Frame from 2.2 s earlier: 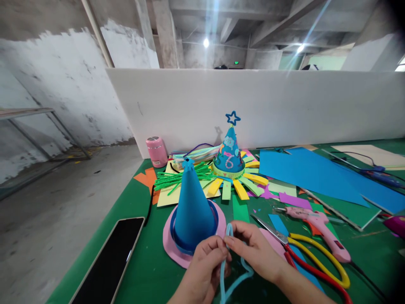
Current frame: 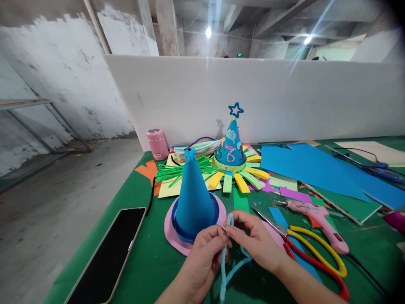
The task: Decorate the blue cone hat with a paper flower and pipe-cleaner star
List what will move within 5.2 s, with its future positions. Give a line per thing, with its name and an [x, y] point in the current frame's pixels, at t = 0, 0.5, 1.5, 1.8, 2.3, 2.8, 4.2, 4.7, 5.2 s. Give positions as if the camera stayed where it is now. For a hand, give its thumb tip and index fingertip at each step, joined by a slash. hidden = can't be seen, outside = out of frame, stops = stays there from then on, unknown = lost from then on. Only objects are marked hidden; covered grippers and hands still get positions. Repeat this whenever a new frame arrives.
right hand: [227, 226]/[229, 234] [225, 228]/[230, 236] [227, 224]/[231, 233] [228, 226]/[232, 236] [227, 225]/[232, 235] [227, 225]/[228, 235] [219, 220]/[221, 228] [222, 219]/[220, 226] [220, 227]/[218, 234]

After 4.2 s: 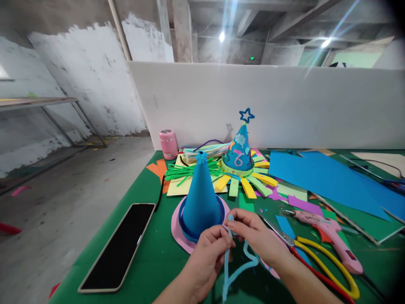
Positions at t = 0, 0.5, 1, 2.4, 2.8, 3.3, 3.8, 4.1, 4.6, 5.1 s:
light blue pipe-cleaner star: [236, 256] [237, 256] [234, 259] [236, 245] [237, 245] [233, 245] [233, 247] [233, 246] [237, 247] [235, 250]
left hand: [234, 239]/[229, 246] [233, 238]/[231, 245] [235, 239]/[235, 245] [231, 232]/[229, 241] [234, 234]/[237, 244] [240, 239]/[239, 246] [233, 230]/[229, 246] [231, 228]/[229, 246] [242, 237]/[239, 250] [238, 230]/[234, 245]
right hand: [226, 222]/[228, 229] [229, 221]/[227, 227] [227, 228]/[224, 235] [234, 226]/[232, 228] [235, 226]/[234, 234] [238, 236]/[235, 240] [237, 238]/[232, 241] [236, 236]/[230, 239] [240, 234]/[240, 239] [238, 238]/[237, 243]

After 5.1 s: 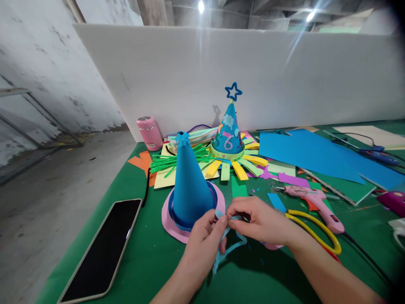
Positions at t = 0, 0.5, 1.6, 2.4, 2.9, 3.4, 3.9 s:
light blue pipe-cleaner star: [228, 236] [228, 233] [230, 234] [232, 211] [233, 218] [230, 221] [229, 221]
left hand: [230, 215]/[226, 231] [226, 215]/[228, 228] [227, 215]/[230, 226] [226, 215]/[229, 225] [236, 222]/[237, 231] [233, 223]/[231, 234] [230, 225]/[224, 231]
right hand: [231, 223]/[229, 228] [230, 214]/[232, 221] [228, 210]/[228, 217] [230, 202]/[233, 207] [226, 209]/[236, 217] [222, 211]/[232, 219] [220, 211]/[226, 217]

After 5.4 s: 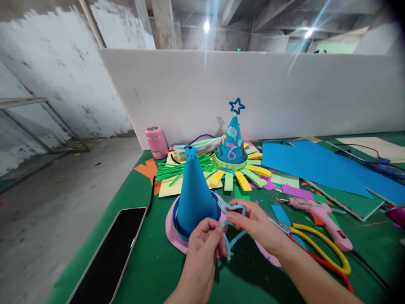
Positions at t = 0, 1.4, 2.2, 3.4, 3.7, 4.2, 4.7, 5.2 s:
light blue pipe-cleaner star: [233, 224] [235, 212] [237, 227] [229, 213] [229, 216] [229, 221] [230, 221] [228, 213]
left hand: [224, 225]/[223, 232] [231, 226]/[227, 230] [234, 229]/[231, 235] [227, 224]/[225, 228] [230, 226]/[229, 227] [232, 229]/[229, 243] [233, 231]/[233, 245] [228, 223]/[229, 230]
right hand: [227, 212]/[230, 215] [230, 218]/[236, 227] [240, 204]/[234, 206] [230, 228]/[235, 241] [234, 237]/[230, 247] [235, 241]/[236, 249] [235, 241]/[239, 248] [231, 227]/[233, 239]

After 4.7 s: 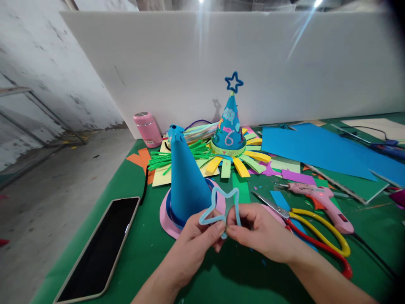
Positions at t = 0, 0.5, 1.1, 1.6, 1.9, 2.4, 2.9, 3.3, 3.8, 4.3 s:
light blue pipe-cleaner star: [223, 210] [221, 201] [224, 207] [216, 208] [215, 211] [214, 221] [213, 214] [216, 219] [209, 210] [213, 221]
left hand: [226, 221]/[226, 235] [221, 213]/[221, 219] [222, 221]/[216, 240] [229, 220]/[228, 231] [229, 224]/[224, 236] [234, 239]/[226, 247] [226, 231]/[220, 241] [228, 240]/[225, 248] [222, 222]/[216, 235] [228, 234]/[222, 246]
right hand: [227, 231]/[232, 239] [223, 217]/[226, 229] [233, 200]/[231, 215] [227, 208]/[229, 224] [225, 209]/[228, 221] [227, 225]/[233, 240] [227, 221]/[225, 228] [230, 229]/[240, 239] [230, 212]/[229, 219] [227, 216]/[235, 230]

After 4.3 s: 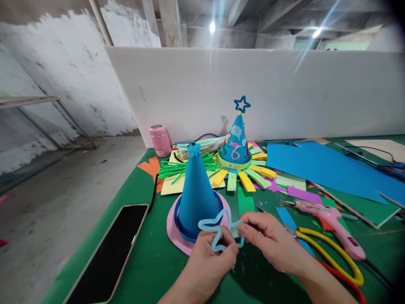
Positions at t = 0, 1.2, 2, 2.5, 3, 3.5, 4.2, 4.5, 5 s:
light blue pipe-cleaner star: [223, 231] [238, 236] [237, 237] [229, 222] [228, 225] [231, 233] [230, 246] [234, 249] [238, 251]
left hand: [238, 246]/[232, 257] [244, 239]/[241, 254] [243, 237]/[243, 257] [232, 225]/[230, 240] [222, 219]/[221, 234] [221, 219]/[223, 231] [228, 223]/[226, 240] [229, 224]/[230, 240] [223, 220]/[229, 237]
right hand: [237, 228]/[245, 242] [241, 214]/[241, 223] [227, 225]/[229, 237] [244, 208]/[238, 206] [235, 223]/[238, 231] [224, 255]/[229, 260] [232, 239]/[233, 249] [235, 223]/[240, 235] [237, 224]/[241, 234]

